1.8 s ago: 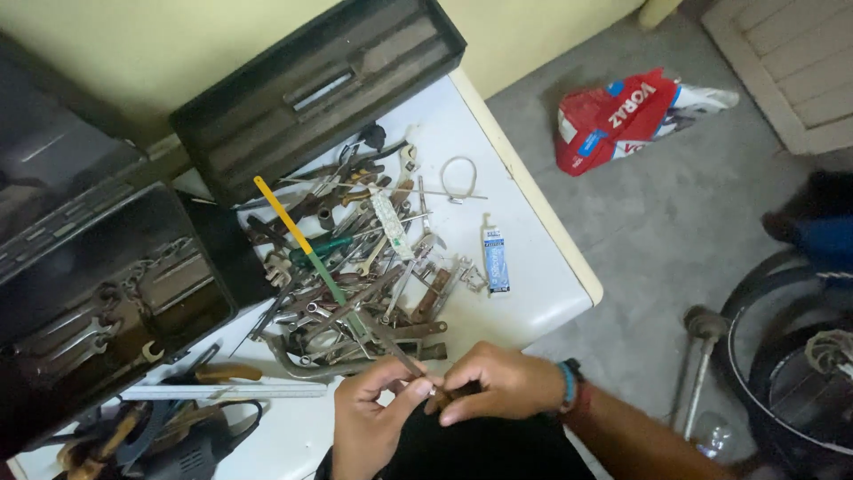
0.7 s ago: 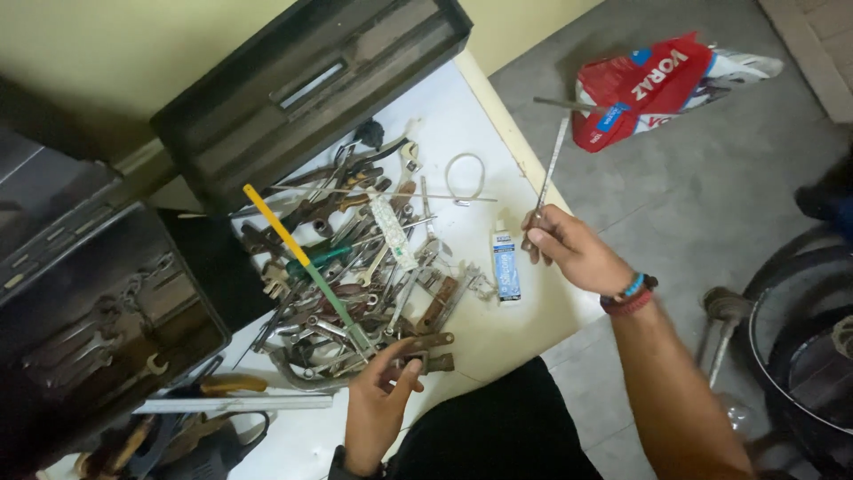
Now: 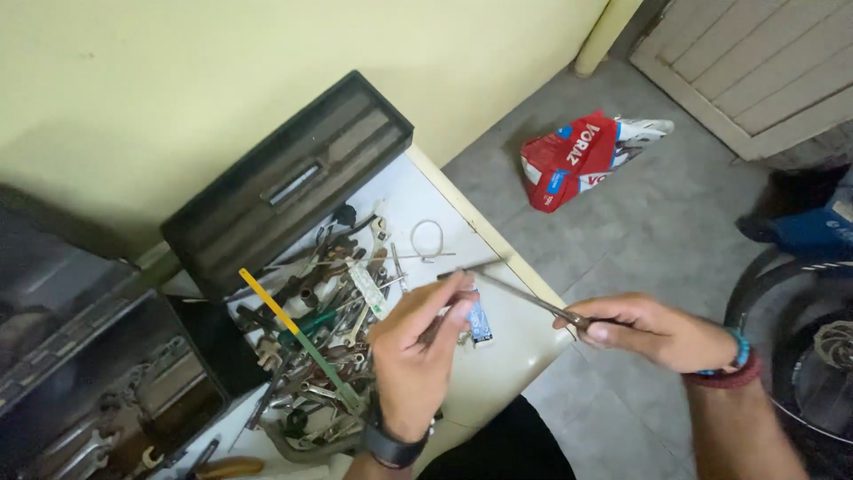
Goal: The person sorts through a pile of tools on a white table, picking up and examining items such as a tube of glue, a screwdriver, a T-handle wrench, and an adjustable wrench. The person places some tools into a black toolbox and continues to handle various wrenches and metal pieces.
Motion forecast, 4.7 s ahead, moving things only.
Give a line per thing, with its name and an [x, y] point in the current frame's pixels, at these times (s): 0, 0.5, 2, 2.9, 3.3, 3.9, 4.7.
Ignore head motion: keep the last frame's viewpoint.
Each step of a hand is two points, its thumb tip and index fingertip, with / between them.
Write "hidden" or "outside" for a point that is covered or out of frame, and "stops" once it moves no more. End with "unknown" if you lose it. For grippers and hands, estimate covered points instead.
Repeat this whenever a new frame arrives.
T-handle socket wrench: [522, 295] [537, 330] [448, 306] [469, 247] [461, 252] [455, 262] [455, 262]
left hand: [463, 307]/[456, 273] [454, 331]/[452, 314] [413, 353]/[414, 341] [383, 385]/[379, 375] [419, 359]/[409, 352] [406, 346]/[394, 337] [397, 324]/[397, 310]
right hand: [588, 332]/[555, 330] [621, 312]/[578, 316] [511, 323]/[508, 333] [495, 278]/[497, 275] [483, 287]/[492, 280] [502, 315]/[503, 301] [492, 327]/[493, 312]

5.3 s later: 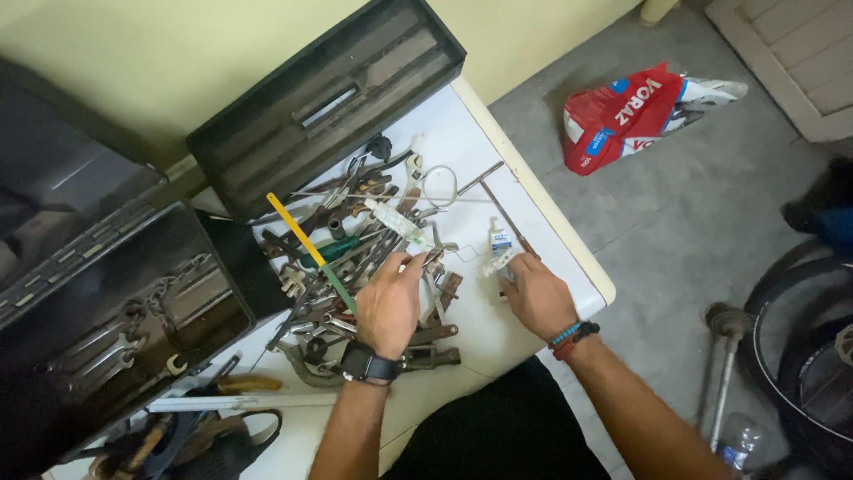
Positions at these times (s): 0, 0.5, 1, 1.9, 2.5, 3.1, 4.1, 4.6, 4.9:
silver slip-joint pliers: [435, 253] [421, 274] [428, 285] [469, 249] [491, 247] [487, 262] [466, 291] [478, 291] [476, 292]
blue and white glue tube: [501, 249] [503, 259] [478, 289] stops
left hand: [414, 276]/[424, 259] [401, 276]/[409, 264] [402, 289]/[408, 275] [415, 298]/[420, 290] [395, 289]/[392, 274] [473, 301]/[478, 277] [479, 323]/[483, 302] [466, 330]/[473, 318] [477, 335]/[488, 327]
right hand: [503, 283]/[507, 270] [495, 274]/[490, 244] [457, 293]/[442, 293] [495, 263]/[481, 268] [513, 261]/[495, 270] [515, 268]/[502, 271] [501, 280]/[496, 299] [520, 285]/[512, 305] [518, 287]/[509, 310]

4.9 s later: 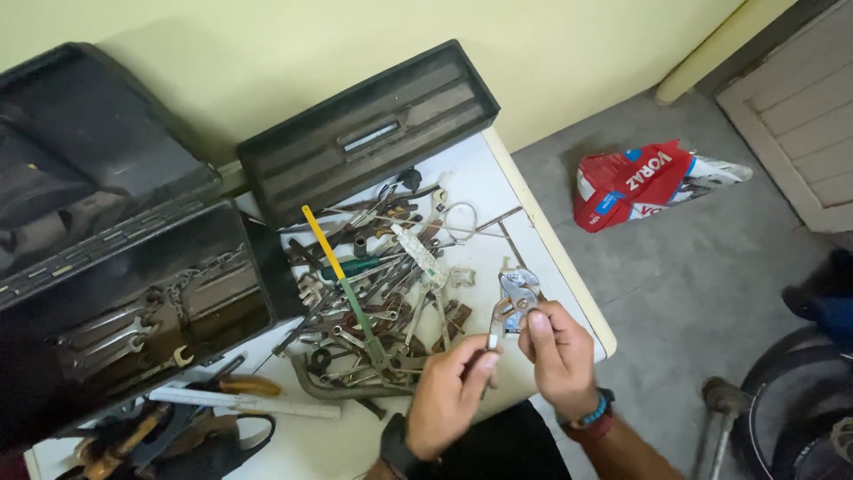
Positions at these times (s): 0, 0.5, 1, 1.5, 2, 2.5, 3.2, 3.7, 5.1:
silver slip-joint pliers: [516, 301] [504, 312] [504, 319] [515, 308] [512, 310] [518, 308] [508, 319] [507, 326] [499, 311]
left hand: [493, 355]/[503, 351] [484, 350]/[492, 363] [482, 359]/[491, 361] [495, 362]/[501, 364] [501, 359]/[505, 364] [479, 350]/[488, 355] [495, 357]/[486, 373] [489, 365]/[476, 393] [501, 370]/[497, 377]
right hand: [536, 316]/[523, 338] [520, 324]/[524, 354] [526, 328]/[523, 354] [538, 316]/[532, 349] [533, 318]/[518, 338] [531, 318]/[521, 351] [521, 328]/[514, 356] [525, 334]/[519, 363] [517, 318]/[503, 347]

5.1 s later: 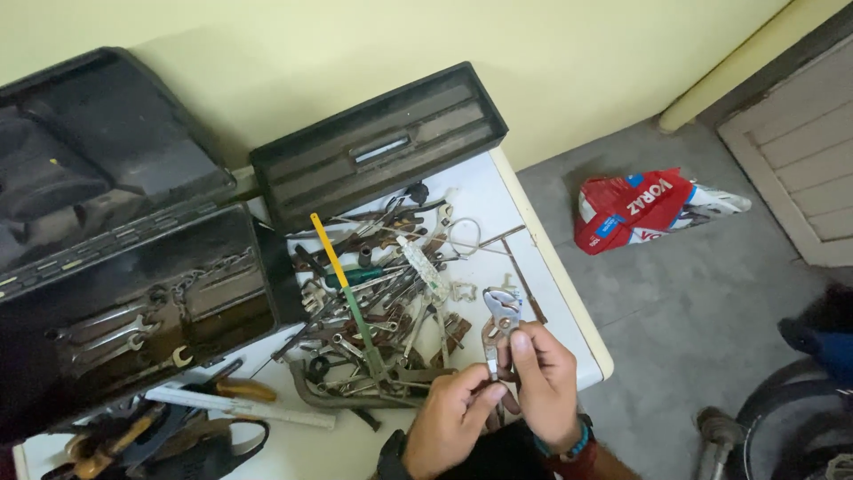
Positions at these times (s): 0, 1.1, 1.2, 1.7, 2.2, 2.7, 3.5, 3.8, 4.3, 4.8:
silver slip-joint pliers: [503, 325] [499, 319] [497, 319] [479, 328] [483, 325] [481, 332] [485, 323] [492, 311] [491, 304] [494, 300]
yellow and green hacksaw blade with metal handle: [348, 293] [348, 293] [348, 293] [348, 293] [348, 293] [348, 293] [348, 293] [348, 293] [353, 283] [332, 341]
left hand: [502, 384]/[497, 391] [471, 370]/[491, 360] [467, 365]/[487, 352] [471, 366]/[487, 368] [469, 366]/[483, 366] [459, 371]/[476, 358] [479, 380]/[487, 379] [412, 362]/[408, 353] [388, 365]/[360, 357] [337, 350]/[328, 341]
right hand: [520, 333]/[505, 361] [516, 331]/[511, 362] [512, 330]/[513, 367] [499, 340]/[498, 369] [501, 336]/[501, 370] [499, 338]/[509, 374] [505, 328]/[508, 364] [509, 313]/[505, 339] [507, 305]/[488, 326] [510, 302]/[491, 321]

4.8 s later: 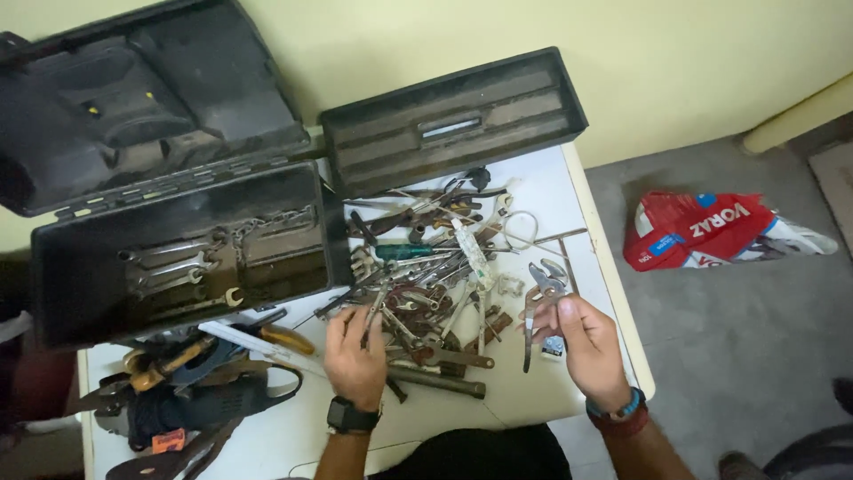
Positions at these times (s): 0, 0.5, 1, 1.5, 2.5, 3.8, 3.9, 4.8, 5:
silver slip-joint pliers: [544, 300] [545, 297] [544, 305] [529, 317] [513, 339] [629, 287] [634, 281] [602, 280] [610, 283]
yellow and green hacksaw blade with metal handle: [373, 309] [329, 236] [385, 198] [508, 215] [517, 215] [444, 227] [444, 231] [539, 205] [563, 206]
left hand: [376, 319]/[369, 309] [356, 323]/[330, 313] [447, 350]/[414, 327] [511, 371]/[480, 328] [507, 349]/[487, 320] [432, 354]/[427, 342] [432, 353]/[426, 341] [517, 363]/[494, 324] [535, 368]/[510, 326]
right hand: [562, 304]/[537, 320] [563, 300]/[535, 315] [566, 308]/[548, 337] [549, 323]/[533, 355] [528, 345]/[525, 386] [659, 291]/[625, 329] [665, 288]/[625, 326] [627, 287]/[595, 322] [629, 289]/[596, 321]

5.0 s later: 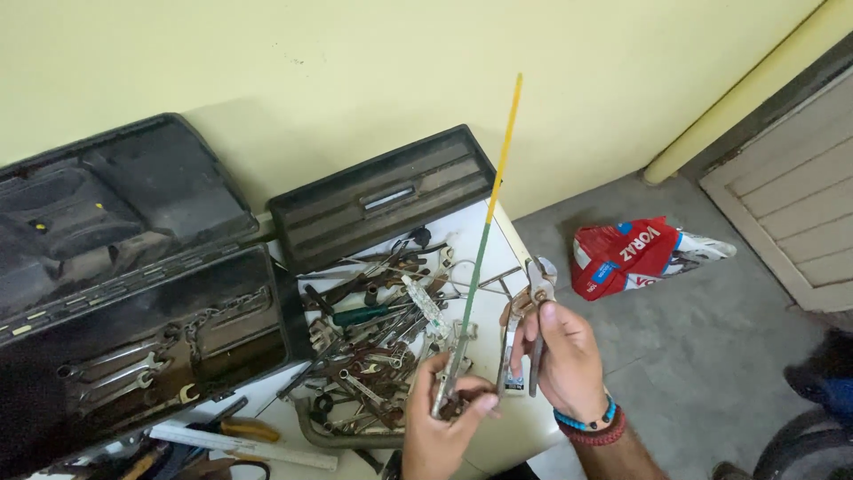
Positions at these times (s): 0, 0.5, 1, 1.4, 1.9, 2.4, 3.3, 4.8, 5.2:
silver slip-joint pliers: [533, 304] [520, 303] [518, 309] [525, 307] [544, 295] [549, 297] [489, 348] [495, 352] [495, 352]
yellow and green hacksaw blade with metal handle: [482, 247] [488, 250] [455, 340] [510, 289] [415, 279] [388, 282] [333, 346] [327, 325] [327, 325]
left hand: [492, 396]/[464, 362] [491, 392]/[469, 360] [479, 399]/[459, 366] [480, 402]/[459, 377] [402, 387]/[393, 369] [381, 390]/[373, 363] [359, 432]/[330, 413] [456, 306]/[445, 294] [449, 263]/[443, 263]
right hand: [547, 306]/[531, 340] [538, 305]/[522, 344] [541, 307]/[533, 355] [547, 303]/[534, 345] [563, 293]/[554, 337] [567, 290]/[557, 333] [488, 364]/[494, 371] [521, 359]/[528, 356] [516, 362]/[523, 356]

